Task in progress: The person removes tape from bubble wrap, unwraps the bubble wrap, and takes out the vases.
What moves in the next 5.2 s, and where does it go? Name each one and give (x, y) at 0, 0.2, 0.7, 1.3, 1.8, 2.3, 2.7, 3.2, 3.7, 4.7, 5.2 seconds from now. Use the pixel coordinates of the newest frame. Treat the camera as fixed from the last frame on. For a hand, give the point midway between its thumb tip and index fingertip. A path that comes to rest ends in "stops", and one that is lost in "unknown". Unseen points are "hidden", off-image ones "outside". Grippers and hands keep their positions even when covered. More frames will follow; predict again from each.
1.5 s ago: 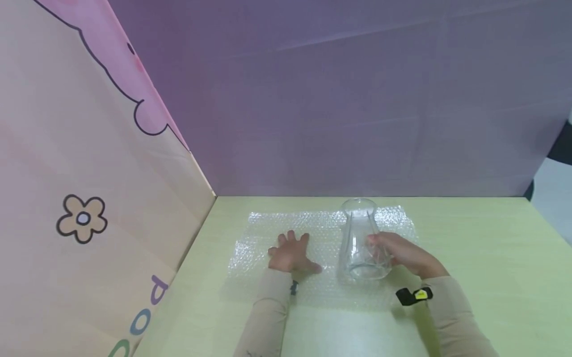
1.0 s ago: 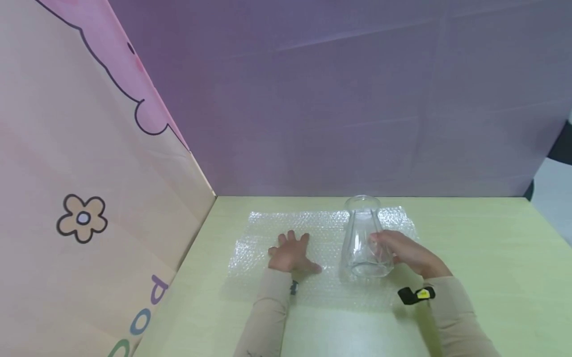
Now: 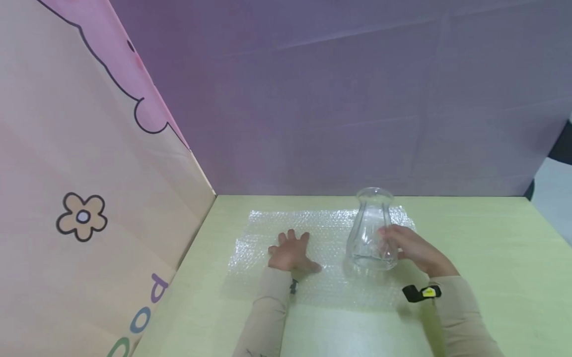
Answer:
clear glass vase: (373, 231) (373, 230) (374, 228) (378, 223) (381, 219) (385, 215) (387, 214) (390, 213) (393, 212) (400, 210) (403, 209)
right hand: (380, 230) (380, 229) (380, 229) (385, 226) (387, 225) (389, 222) (392, 220) (394, 219) (396, 219) (400, 217) (403, 216)

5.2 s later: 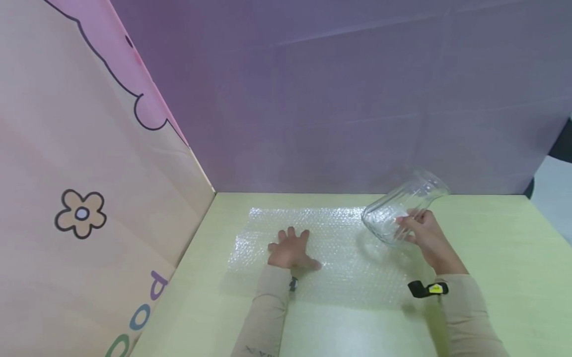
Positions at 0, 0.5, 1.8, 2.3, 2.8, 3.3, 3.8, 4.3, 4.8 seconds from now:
clear glass vase: (403, 207) (406, 206) (417, 204) (422, 202) (426, 201) (430, 200) (434, 201) (436, 200) (439, 200)
right hand: (403, 214) (405, 213) (415, 214) (419, 212) (423, 213) (428, 213) (430, 213) stops

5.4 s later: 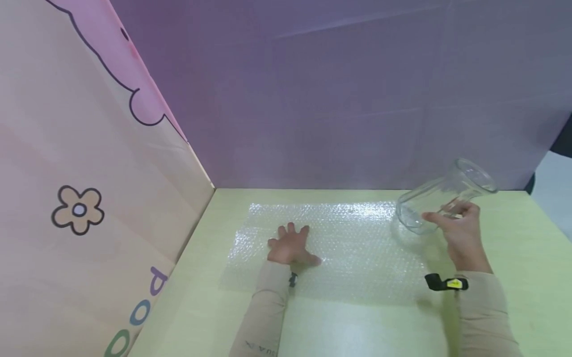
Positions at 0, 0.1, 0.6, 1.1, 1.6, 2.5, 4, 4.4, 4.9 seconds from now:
clear glass vase: (444, 196) (445, 196) (449, 197) (452, 197) (454, 198) (460, 199) (460, 203) stops
right hand: (439, 208) (440, 208) (443, 209) (444, 209) (447, 209) (452, 209) (456, 211) stops

